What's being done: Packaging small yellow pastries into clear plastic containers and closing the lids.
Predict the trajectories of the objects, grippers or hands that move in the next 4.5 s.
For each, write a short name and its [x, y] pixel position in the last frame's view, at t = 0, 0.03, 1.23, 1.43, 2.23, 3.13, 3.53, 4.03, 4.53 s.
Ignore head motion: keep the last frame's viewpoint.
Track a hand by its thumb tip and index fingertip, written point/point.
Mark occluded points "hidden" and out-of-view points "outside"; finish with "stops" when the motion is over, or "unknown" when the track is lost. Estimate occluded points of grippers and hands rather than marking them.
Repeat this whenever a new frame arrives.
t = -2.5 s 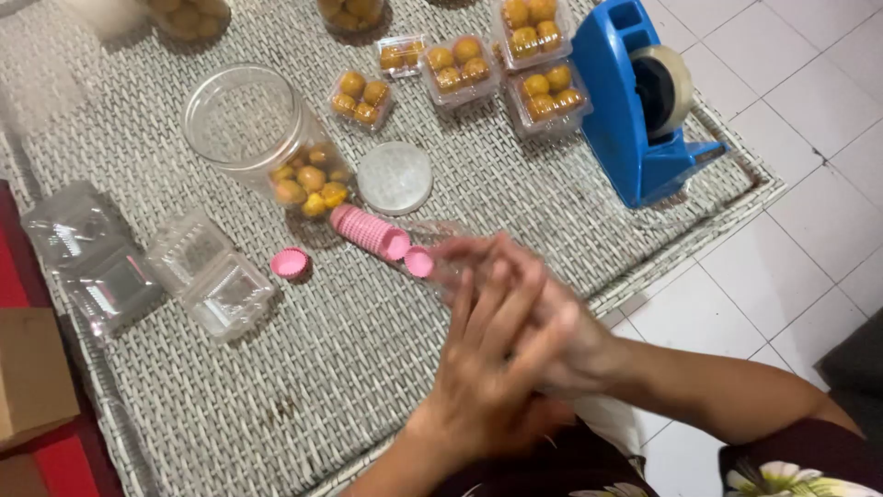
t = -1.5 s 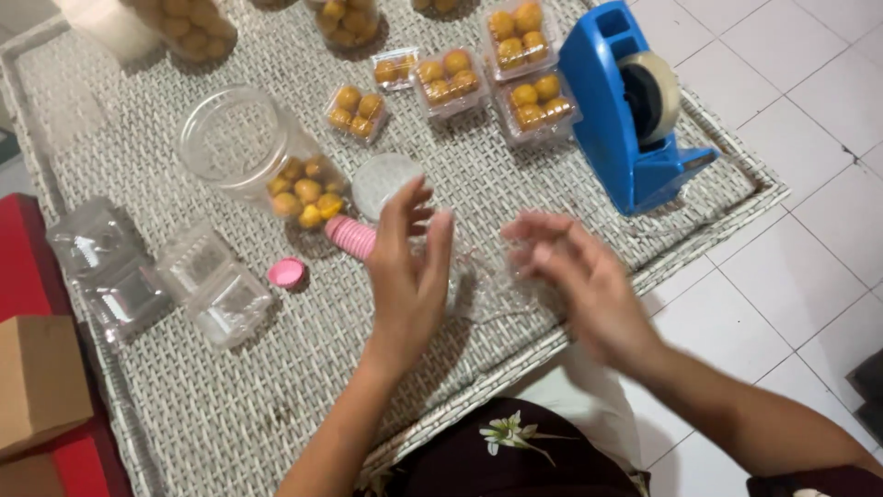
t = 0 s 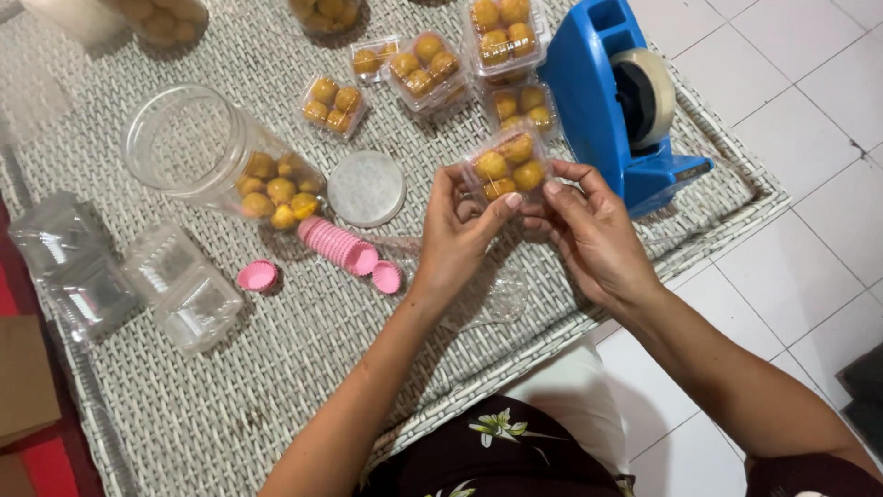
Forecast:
clear plastic box of four yellow pastries: [506, 167] [505, 168] [500, 210] [501, 206] [495, 194] stops
left hand: [522, 195]/[482, 161] [520, 196]/[480, 163] [519, 256]/[506, 222] [520, 253]/[510, 213] [515, 229]/[496, 192] [509, 235]/[513, 216] [518, 240]/[516, 223] [515, 235]/[512, 224] [500, 221]/[499, 215]
right hand: [551, 192]/[551, 170] [549, 193]/[549, 172] [535, 253]/[536, 244] [534, 249]/[539, 237] [524, 222]/[517, 216] [517, 221]/[516, 231] [513, 219]/[516, 233] [511, 218]/[513, 230] [511, 229]/[515, 238]

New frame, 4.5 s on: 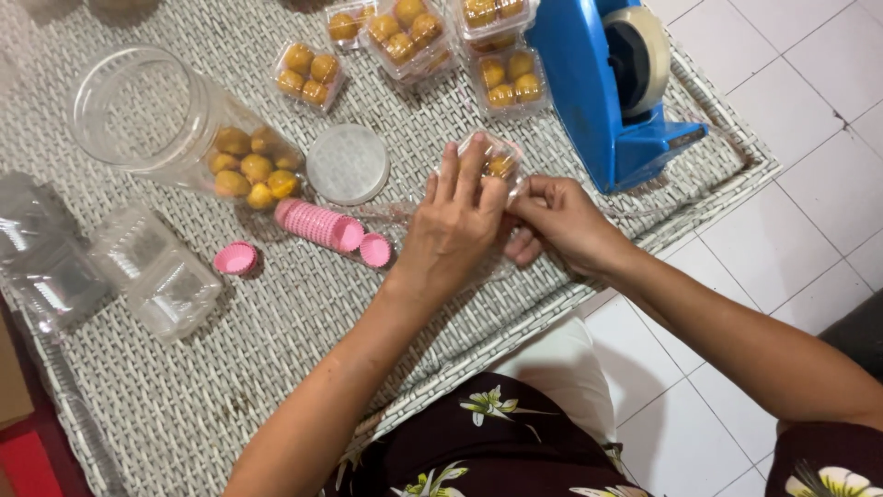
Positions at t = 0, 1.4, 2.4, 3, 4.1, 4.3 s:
left hand: [489, 193]/[488, 187] [484, 185]/[480, 182] [483, 188]/[477, 185] [482, 191]/[477, 186] [495, 200]/[494, 187] [500, 212]/[506, 195]
right hand: [501, 202]/[505, 212] [497, 182]/[500, 169] [497, 178]/[506, 156] [498, 185]/[511, 161] [540, 157]/[530, 142] [536, 173]/[529, 153]

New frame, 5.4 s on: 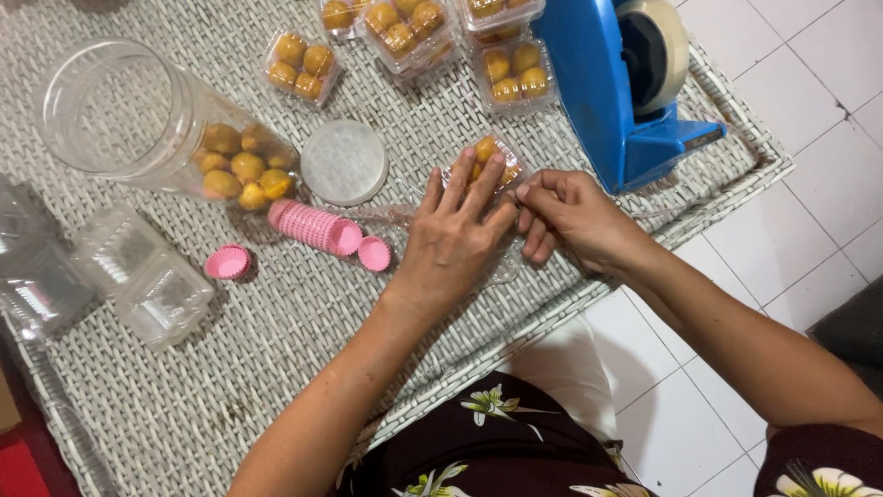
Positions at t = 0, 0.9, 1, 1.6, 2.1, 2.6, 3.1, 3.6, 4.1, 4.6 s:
clear plastic box of four yellow pastries: [487, 166] [480, 170] [479, 170] [474, 169] [476, 169] [476, 170] [469, 164] [468, 158] [468, 152] [473, 143]
left hand: [510, 223]/[511, 204] [464, 241]/[440, 223] [485, 257]/[465, 235] [483, 207]/[488, 217] [484, 208]/[488, 217] [489, 202]/[490, 215] [482, 199]/[481, 210] [479, 192]/[476, 207] [476, 182]/[467, 198] [483, 182]/[475, 194]
right hand: [517, 192]/[513, 203] [510, 185]/[511, 199] [510, 187]/[510, 199] [507, 190]/[509, 200] [506, 188]/[508, 195] [504, 193]/[509, 199] [500, 193]/[504, 200] [496, 186]/[501, 191] [490, 177]/[504, 192] [489, 170]/[501, 185]

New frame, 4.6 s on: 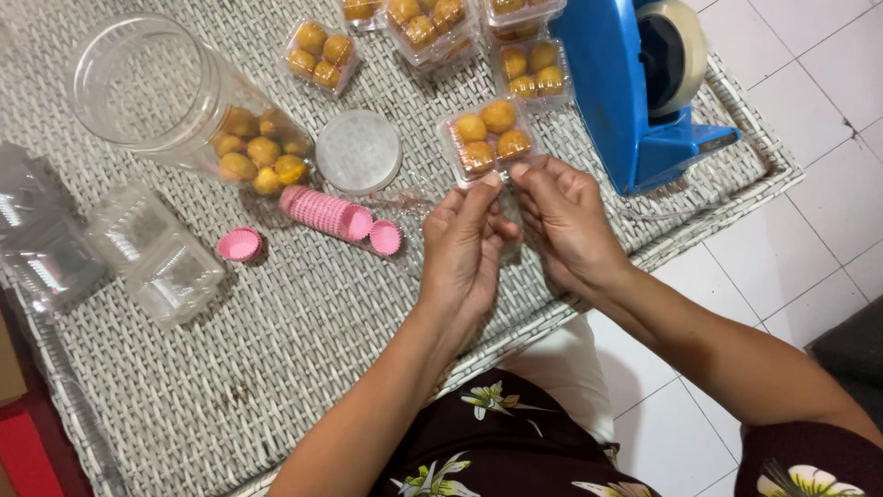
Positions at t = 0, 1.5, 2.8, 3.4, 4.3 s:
clear plastic box of four yellow pastries: [490, 137] [461, 193] [457, 201] [454, 202] [450, 214]
left hand: [498, 176]/[489, 188] [463, 213]/[419, 182] [456, 222]/[419, 191] [452, 222]/[417, 193] [417, 226]/[406, 188]
right hand: [504, 164]/[516, 179] [476, 227]/[479, 232] [492, 209]/[497, 219] [490, 219]/[497, 224] [493, 227]/[495, 229]

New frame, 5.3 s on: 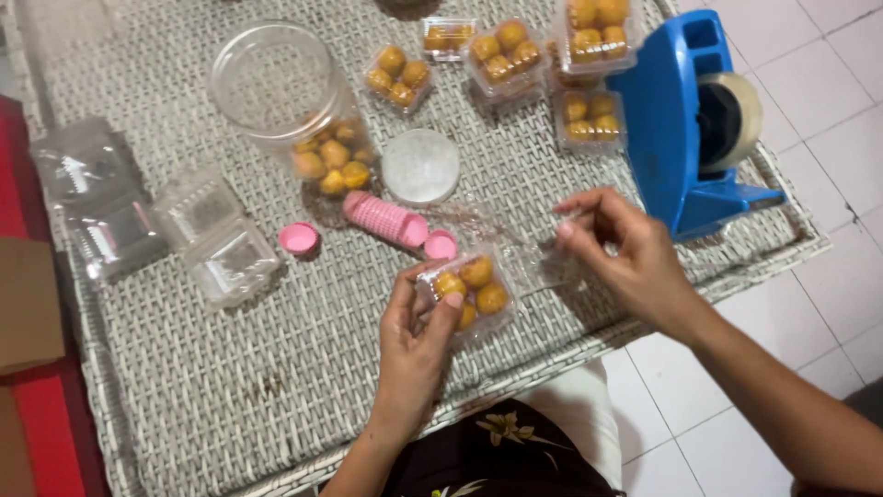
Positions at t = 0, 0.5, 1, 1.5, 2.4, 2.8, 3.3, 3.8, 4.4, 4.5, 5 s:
clear plastic box of four yellow pastries: [468, 293] [405, 300] [389, 298] [391, 298] [394, 303] [392, 303] [387, 298] [388, 296] [398, 297] stops
clear plastic box of four yellow pastries: [397, 77] [397, 77] [387, 66] [433, 21] outside outside [824, 158] [751, 172] [571, 160] [546, 161] [471, 141]
left hand: [456, 295]/[448, 268] [391, 308]/[388, 281] [373, 307]/[370, 281] [374, 305]/[370, 280] [378, 309]/[370, 285] [378, 311]/[370, 284] [368, 305]/[359, 277] [369, 304]/[359, 278] [382, 304]/[374, 280] stops
right hand: [562, 233]/[554, 213] [425, 92]/[424, 121] [391, 79]/[418, 79] [459, 15]/[470, 11] outside/[724, 23] [863, 14]/[758, 67] [764, 169]/[718, 117] [686, 195]/[662, 146] [610, 165]/[598, 155] [592, 157]/[573, 136] [506, 142]/[501, 113]

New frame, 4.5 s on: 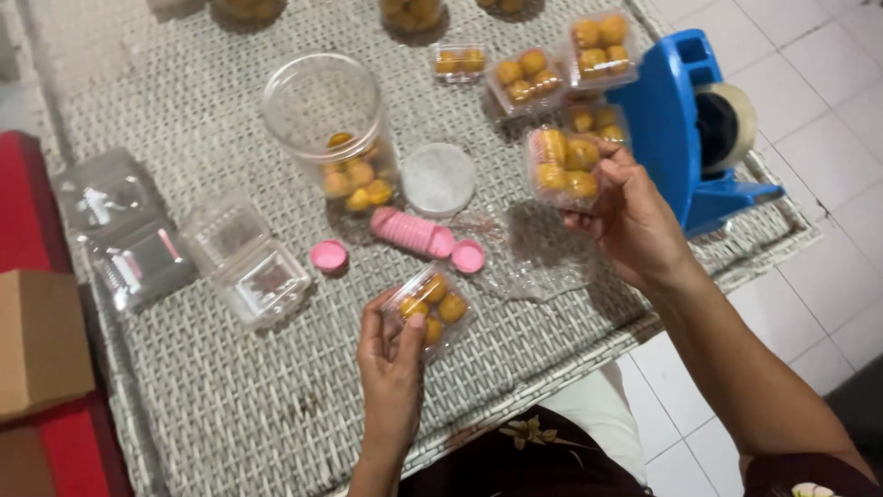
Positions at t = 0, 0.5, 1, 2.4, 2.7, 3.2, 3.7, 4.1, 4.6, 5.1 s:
clear plastic box of four yellow pastries: [429, 309] [429, 308] [427, 308] [425, 307] [424, 307] [424, 306] [425, 307] [425, 306] [418, 303] [407, 303]
clear plastic box of four yellow pastries: [564, 167] [496, 153] [446, 131] [425, 112] [423, 114] [422, 115] [415, 116] stops
left hand: [416, 316]/[405, 294] [417, 316]/[407, 291] [415, 316]/[406, 292] [413, 316]/[404, 293] [412, 316]/[404, 290] [413, 316]/[404, 291] [413, 316]/[403, 291] [412, 316]/[402, 293] [401, 312]/[395, 292] [378, 313]/[386, 290]
right hand: [608, 161]/[586, 143] [529, 151]/[519, 125] [468, 126]/[471, 120] [441, 127]/[451, 92] [453, 129]/[456, 91] [442, 139]/[448, 97] [439, 141]/[445, 101] [448, 138]/[449, 111] [455, 150]/[449, 137] [459, 303]/[430, 270]

